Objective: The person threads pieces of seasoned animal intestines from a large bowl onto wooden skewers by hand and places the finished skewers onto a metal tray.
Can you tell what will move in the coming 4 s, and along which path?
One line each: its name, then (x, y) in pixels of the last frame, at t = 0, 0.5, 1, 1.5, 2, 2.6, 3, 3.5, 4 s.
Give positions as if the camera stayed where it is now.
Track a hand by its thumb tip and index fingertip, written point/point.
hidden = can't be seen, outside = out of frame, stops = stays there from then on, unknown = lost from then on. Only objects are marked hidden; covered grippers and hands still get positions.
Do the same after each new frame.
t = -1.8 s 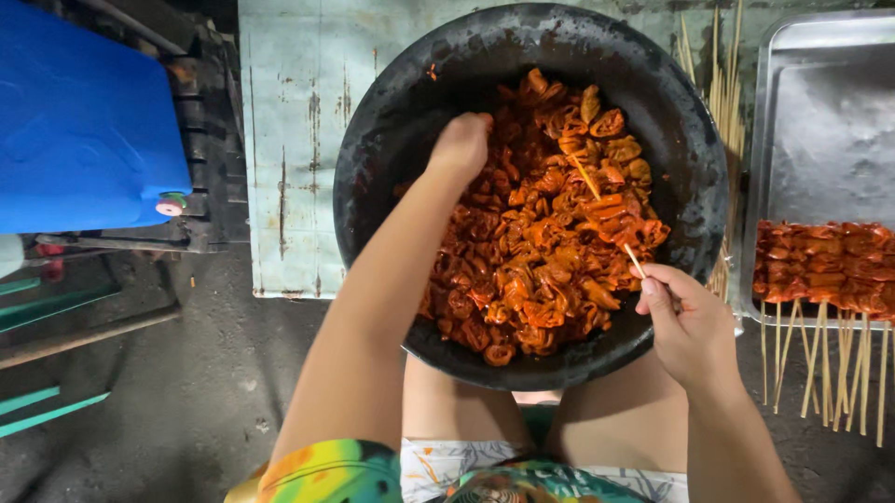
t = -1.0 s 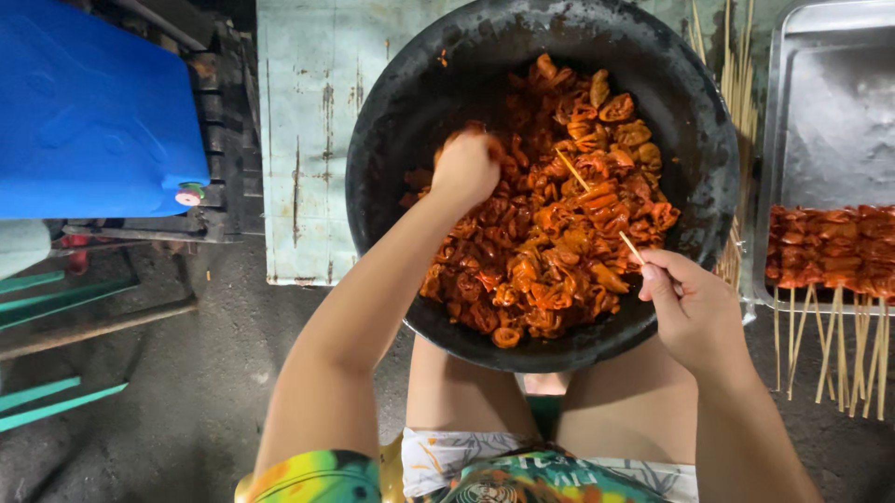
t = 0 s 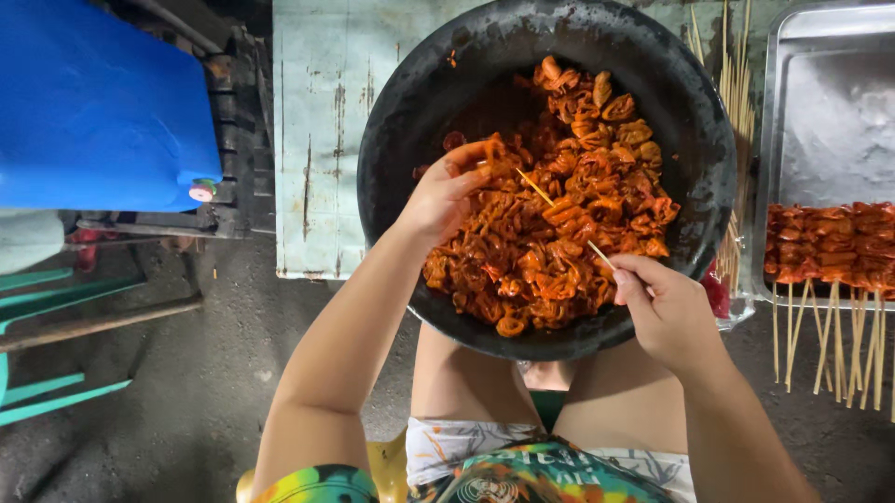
wooden skewer with intestines: (571, 225) (572, 253) (574, 262) (571, 267) (569, 270) (563, 263) (562, 263) (546, 252) (559, 241)
orange intestine piece: (498, 156) (506, 179) (505, 205) (499, 211) (497, 214) (510, 215) (515, 213) (533, 242) (543, 224)
left hand: (484, 172)/(496, 148) (492, 179)/(511, 181) (499, 204)/(512, 194) (494, 203)/(498, 194) (502, 208)/(500, 198) (498, 211)/(505, 201) (507, 204)/(520, 198) (541, 248)/(546, 226) (530, 242)/(528, 200)
right hand: (621, 277)/(612, 264) (619, 308)/(613, 292) (622, 318)/(616, 302) (620, 323)/(614, 305) (620, 321)/(617, 301) (609, 319)/(604, 300) (604, 317)/(596, 297) (587, 307)/(579, 289) (596, 299)/(587, 285)

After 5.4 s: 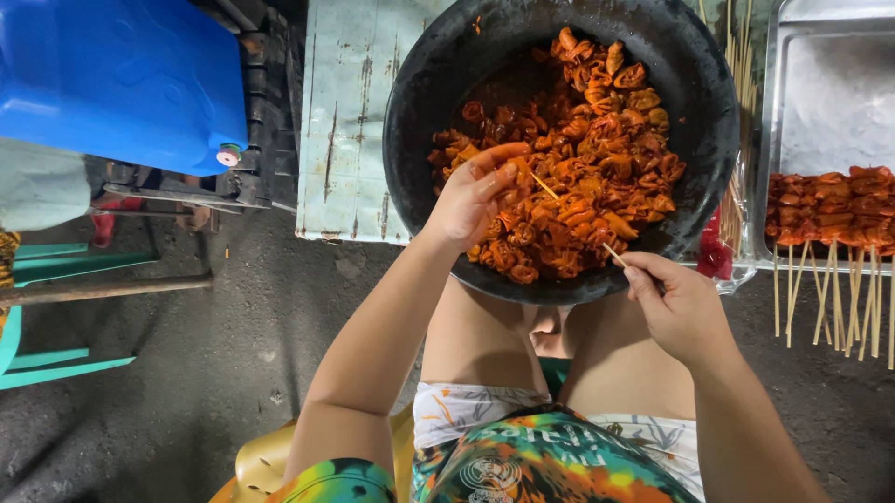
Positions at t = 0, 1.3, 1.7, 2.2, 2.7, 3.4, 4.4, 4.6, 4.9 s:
wooden skewer with intestines: (583, 222) (602, 201) (604, 198) (597, 210) (631, 194) (635, 178) (598, 209) (595, 214) (588, 215)
orange intestine piece: hidden hidden hidden hidden hidden (545, 113) (534, 158) (541, 159) (548, 160)
left hand: (512, 166)/(524, 152) (507, 188)/(501, 181) (532, 166)/(529, 151) (513, 156)/(517, 155) (501, 185)/(508, 170) (541, 114)/(542, 110) (522, 147)/(529, 135) (524, 155)/(542, 135) (540, 169)/(563, 147)
right hand: (630, 274)/(623, 259) (642, 259)/(637, 246) (647, 261)/(643, 248) (641, 267)/(635, 253) (672, 258)/(664, 246) (669, 229)/(663, 217) (649, 272)/(647, 255) (648, 275)/(647, 258) (642, 277)/(641, 258)

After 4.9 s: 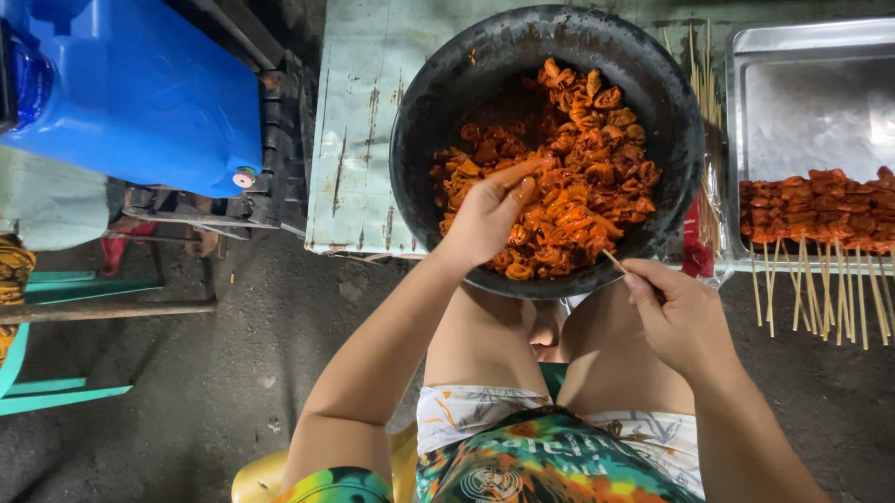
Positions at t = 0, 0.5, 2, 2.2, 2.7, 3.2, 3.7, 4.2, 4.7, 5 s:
wooden skewer with intestines: (578, 224) (571, 219) (597, 205) (664, 202) outside hidden hidden hidden hidden hidden
wooden skewer with intestines: hidden hidden hidden hidden hidden hidden hidden (704, 85) (840, 100) (799, 177)
orange intestine piece: (540, 173) (546, 188) (576, 166) (642, 156) hidden hidden hidden hidden hidden hidden
left hand: (533, 181)/(552, 162) (552, 197)/(555, 174) (500, 245)/(478, 214) (500, 243)/(472, 214) (494, 244)/(472, 210) (497, 244)/(476, 208) (496, 259)/(474, 222) (499, 246)/(481, 208) (527, 134)/(536, 126) (519, 149)/(522, 144)
right hand: (630, 277)/(628, 261) (615, 273)/(611, 260) (631, 269)/(632, 259) (699, 278)/(700, 269) (893, 293)/(894, 290) (844, 195)/(849, 174) (707, 116)/(706, 121) (713, 96)/(713, 97) (815, 171)/(798, 167) (783, 237)/(770, 224)

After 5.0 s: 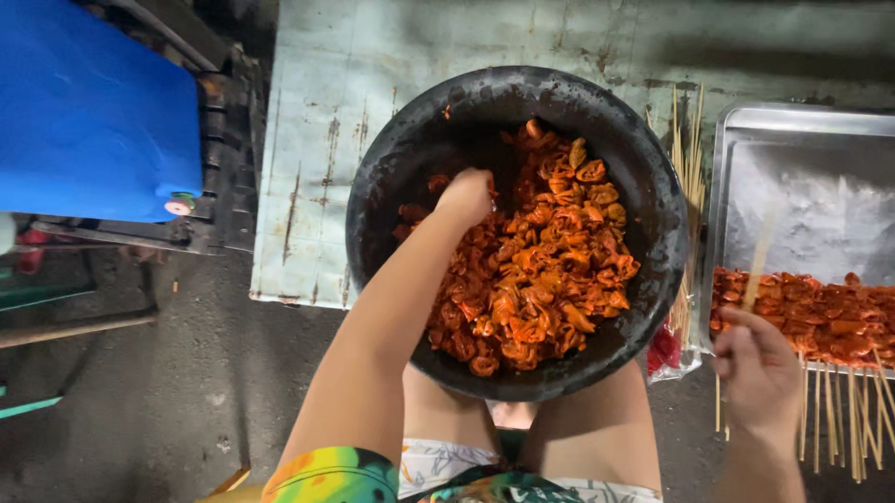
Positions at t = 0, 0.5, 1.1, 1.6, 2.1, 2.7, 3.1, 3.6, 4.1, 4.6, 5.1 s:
wooden skewer with intestines: (757, 272) (536, 316) (517, 366) (517, 366) (522, 355) (515, 338) (519, 322) (573, 264) (622, 249) (594, 274) (549, 310)
orange intestine piece: (491, 193) (474, 246) (460, 303) (464, 309) (483, 289) (485, 297) (522, 336) (579, 276) (625, 266) (601, 286) (555, 316)
orange intestine piece: hidden hidden hidden hidden hidden hidden hidden hidden hidden (494, 213) (493, 247)
left hand: (485, 192)/(488, 186) (463, 243)/(463, 235) (465, 308)/(467, 296) (466, 305)/(471, 301) (475, 287)/(484, 283) (489, 301)/(499, 295) (521, 330)/(527, 311) (484, 241)/(488, 230) (496, 143)/(497, 138) (494, 213)/(495, 205) (481, 240)/(491, 226)
right hand: (736, 331)/(725, 314) (584, 371)/(572, 340) (563, 425)/(549, 389) (554, 419)/(546, 386) (553, 405)/(546, 381) (542, 392)/(534, 371) (546, 378)/(540, 355) (593, 342)/(585, 319) (635, 331)/(629, 304) (619, 350)/(615, 323) (595, 373)/(586, 342)

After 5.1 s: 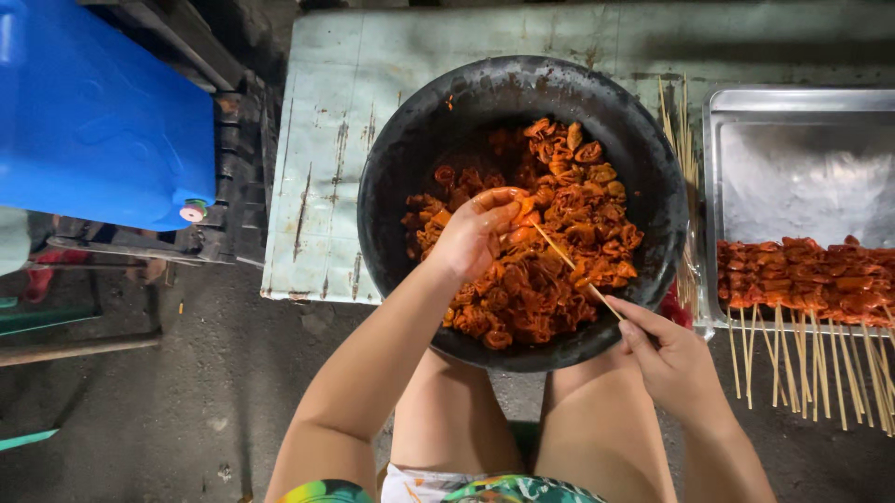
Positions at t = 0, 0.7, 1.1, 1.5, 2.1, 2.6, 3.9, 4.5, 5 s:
wooden skewer with intestines: (578, 271) (556, 266) (578, 245) (588, 244) (566, 253) (565, 269) (539, 260) (530, 249) (594, 203)
orange intestine piece: (523, 214) (544, 252) (576, 243) (582, 237) (561, 248) (561, 263) hidden hidden hidden
orange intestine piece: hidden hidden hidden hidden (512, 193) (509, 203) (520, 235) (518, 235) (587, 193)
left hand: (512, 207)/(520, 195) (542, 254)/(547, 248) (492, 186)/(494, 173) (505, 152)/(500, 153) (506, 191)/(517, 182) (502, 198)/(509, 182) (520, 241)/(529, 215) (530, 243)/(533, 229) (500, 166)/(514, 156)
right hand: (626, 327)/(614, 299) (598, 326)/(589, 298) (617, 309)/(610, 283) (626, 299)/(620, 273) (613, 312)/(604, 283) (611, 325)/(601, 296) (579, 314)/(570, 287) (570, 304)/(560, 283) (624, 268)/(619, 249)

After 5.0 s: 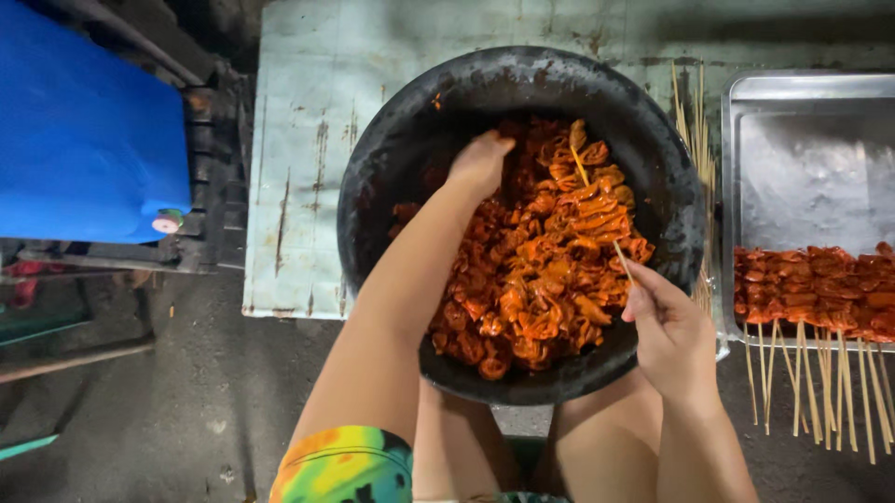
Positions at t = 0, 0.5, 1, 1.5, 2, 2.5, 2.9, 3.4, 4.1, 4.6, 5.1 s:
wooden skewer with intestines: (601, 214) (582, 229) (545, 258) (538, 281) (540, 284) (539, 286) (532, 277) (506, 257) (558, 164) (563, 163) (555, 166)
orange intestine piece: (593, 201) (573, 213) hidden hidden hidden hidden hidden hidden hidden hidden hidden
orange intestine piece: hidden (478, 169) (477, 201) (472, 220) (481, 231) (489, 240) (504, 249) (481, 238) (539, 124) (545, 125) (536, 129)
left hand: (497, 155)/(512, 142) (481, 173)/(479, 167) (464, 201)/(473, 188) (452, 212)/(457, 202) (475, 229)/(473, 219) (480, 230)/(484, 228) (498, 256)/(499, 231) (507, 257)/(512, 241) (487, 194)/(495, 172) (467, 162)/(471, 148) (483, 203)/(484, 192)
right hand: (634, 291)/(629, 266) (618, 301)/(612, 275) (595, 326)/(586, 297) (590, 343)/(578, 311) (593, 348)/(583, 317) (593, 349)/(583, 319) (580, 339)/(570, 314) (554, 322)/(543, 297) (588, 240)/(584, 215) (593, 237)/(588, 214) (587, 240)/(581, 218)

